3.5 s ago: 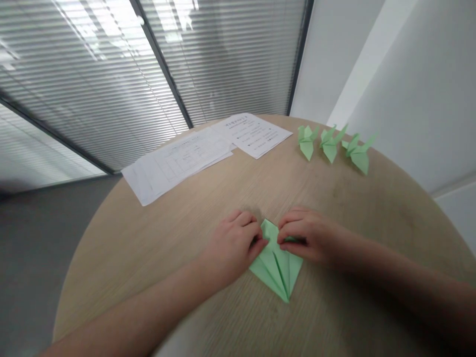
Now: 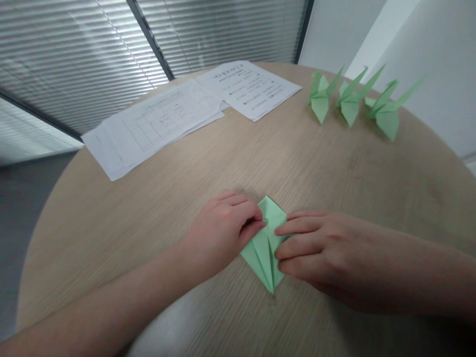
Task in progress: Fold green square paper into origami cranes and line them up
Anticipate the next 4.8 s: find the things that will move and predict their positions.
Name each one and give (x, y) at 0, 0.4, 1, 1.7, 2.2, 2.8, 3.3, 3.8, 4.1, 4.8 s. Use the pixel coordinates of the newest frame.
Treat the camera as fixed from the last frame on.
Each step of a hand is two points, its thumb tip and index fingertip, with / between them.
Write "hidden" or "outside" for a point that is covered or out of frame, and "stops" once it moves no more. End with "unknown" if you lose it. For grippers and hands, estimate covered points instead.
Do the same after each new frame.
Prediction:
partly folded green paper: (269, 246) (270, 247) (277, 236) (271, 244) (273, 245) (262, 215) (264, 223) (280, 228) stops
left hand: (264, 221)/(258, 227) (265, 222)/(260, 226) (261, 223)/(253, 228) (261, 232)/(251, 233) (260, 248)/(260, 239) (254, 230)/(243, 222) (251, 247)/(241, 233) (253, 264)/(266, 246) (259, 261)/(274, 245) (258, 258)/(277, 241)

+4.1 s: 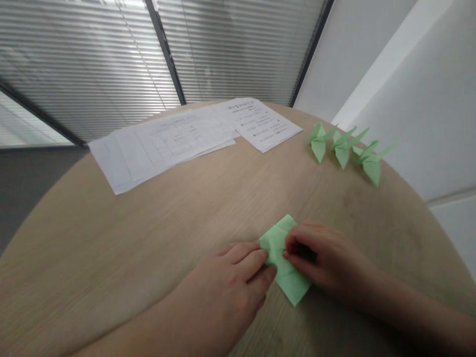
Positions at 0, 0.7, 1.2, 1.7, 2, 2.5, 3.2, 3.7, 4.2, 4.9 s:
left hand: (270, 296)/(284, 277) (268, 291)/(286, 274) (270, 289)/(283, 272) (273, 300)/(282, 279) (270, 296)/(283, 276) (281, 317)/(293, 281) (283, 319)/(293, 279) (282, 315)/(294, 278) (284, 313)/(296, 278) (298, 326)/(302, 272)
right hand: (289, 253)/(293, 259) (288, 250)/(288, 256) (288, 249)/(286, 254) (289, 249)/(285, 252) (288, 248)/(285, 252) (305, 263)/(289, 245) (300, 257)/(288, 250) (299, 258)/(288, 248) (314, 255)/(288, 246) (322, 255)/(293, 248)

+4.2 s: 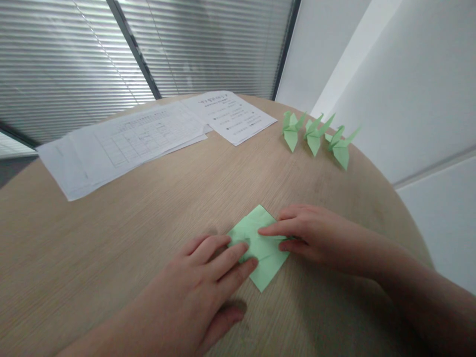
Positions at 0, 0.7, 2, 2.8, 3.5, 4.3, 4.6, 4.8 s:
partly folded green paper: (260, 246) (262, 245) (256, 250) (254, 253) (252, 263) stops
left hand: (249, 305)/(263, 269) (263, 315)/(270, 262) (250, 312)/(266, 263) (243, 282)/(254, 270) (238, 273)/(247, 261) (242, 287)/(258, 268) (242, 294)/(259, 267) (241, 292)/(259, 266)
right hand: (284, 244)/(259, 239) (291, 243)/(264, 239) (283, 246)/(257, 240) (277, 243)/(271, 249) (268, 246)/(261, 243) (268, 252)/(271, 253) (268, 253)/(267, 249) (270, 253)/(267, 251)

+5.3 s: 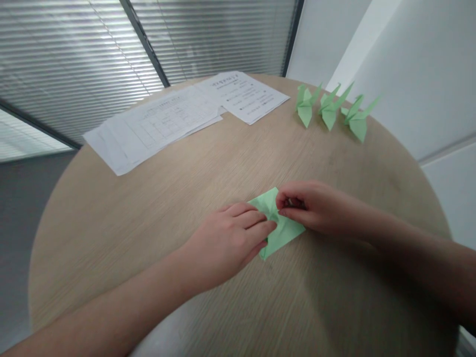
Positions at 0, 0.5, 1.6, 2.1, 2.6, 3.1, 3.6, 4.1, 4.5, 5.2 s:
partly folded green paper: (274, 222) (271, 221) (271, 219) (270, 221) (269, 219) (271, 220) (270, 221) (270, 222) (269, 224) (263, 215)
left hand: (268, 240)/(275, 230) (267, 251)/(276, 251) (269, 250)/(277, 246) (267, 250)/(279, 242) (269, 252)/(282, 244) (266, 251)/(282, 244) (263, 256)/(278, 251) (256, 258)/(275, 251) (260, 260)/(273, 262) (260, 250)/(270, 241)
right hand: (283, 213)/(284, 217) (283, 211)/(283, 216) (279, 208)/(279, 205) (280, 207)/(277, 205) (277, 226)/(262, 188) (299, 204)/(276, 166) (282, 218)/(265, 183) (282, 216)/(264, 182) (279, 226)/(259, 191) (275, 216)/(260, 183)

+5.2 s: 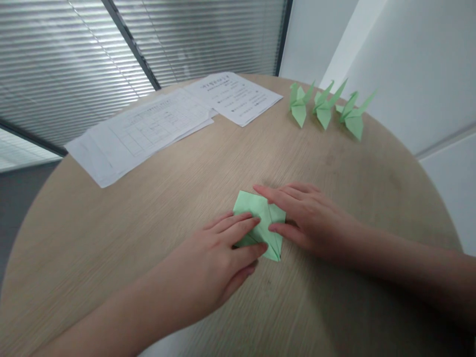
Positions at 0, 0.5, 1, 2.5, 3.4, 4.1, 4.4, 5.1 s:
partly folded green paper: (260, 224) (260, 224) (260, 225) (263, 227) (260, 227) (254, 227) (256, 219) (263, 244)
left hand: (257, 264)/(268, 252) (253, 265)/(268, 252) (257, 294)/(278, 260) (268, 321)/(291, 265) (247, 226)/(247, 201) (237, 217)/(235, 190) (241, 207)/(239, 182) (255, 235)/(253, 206)
right hand: (273, 224)/(254, 191) (274, 245)/(253, 191) (280, 247)/(254, 193) (294, 248)/(261, 196) (263, 215)/(258, 194) (262, 214)/(264, 211) (263, 206)/(266, 190) (267, 218)/(249, 208)

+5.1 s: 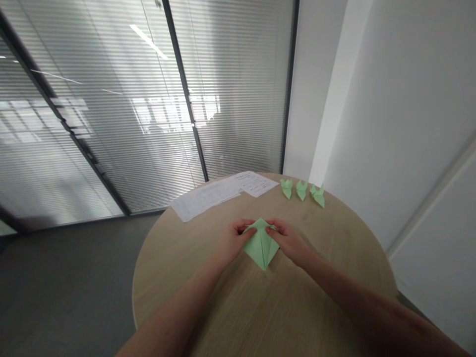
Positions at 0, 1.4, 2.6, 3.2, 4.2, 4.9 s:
partly folded green paper: (263, 243) (263, 254) (258, 250) (259, 249) (253, 242) (257, 239)
left hand: (258, 231)/(259, 225) (260, 238)/(259, 244) (253, 234)/(244, 241) (253, 231)/(245, 240) (249, 224)/(248, 228) (251, 227)/(250, 235)
right hand: (264, 229)/(258, 227) (263, 240)/(265, 246) (262, 233)/(268, 243) (264, 234)/(265, 240) (262, 236)/(259, 229) (265, 234)/(263, 233)

